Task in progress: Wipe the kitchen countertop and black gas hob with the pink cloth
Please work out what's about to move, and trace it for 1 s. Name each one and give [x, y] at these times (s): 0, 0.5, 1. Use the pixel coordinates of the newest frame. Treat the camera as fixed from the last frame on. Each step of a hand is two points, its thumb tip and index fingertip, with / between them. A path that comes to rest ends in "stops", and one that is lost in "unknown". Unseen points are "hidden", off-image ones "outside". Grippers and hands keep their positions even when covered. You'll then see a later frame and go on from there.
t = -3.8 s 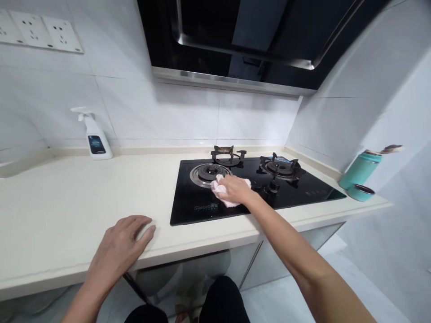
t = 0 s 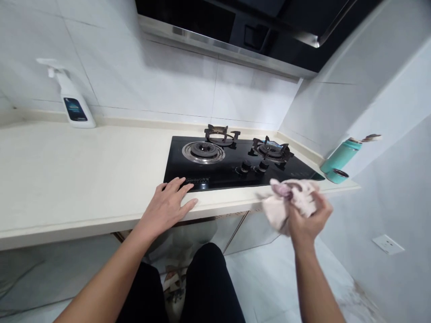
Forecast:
pink cloth: [291, 203] [286, 178] [199, 190]
left hand: [195, 200]/[193, 186] [195, 200]/[193, 187] [187, 192]/[186, 175]
right hand: [289, 202]/[315, 193] [283, 180]/[287, 173] [189, 197]/[194, 182]

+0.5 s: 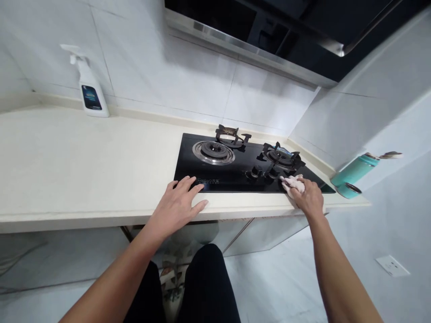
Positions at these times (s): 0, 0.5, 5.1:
pink cloth: [295, 187] [209, 191] [205, 214]
left hand: [204, 201]/[202, 187] [198, 192]/[196, 174] [219, 227]/[214, 206]
right hand: [292, 188]/[296, 181] [198, 197]/[204, 182] [259, 188]/[259, 187]

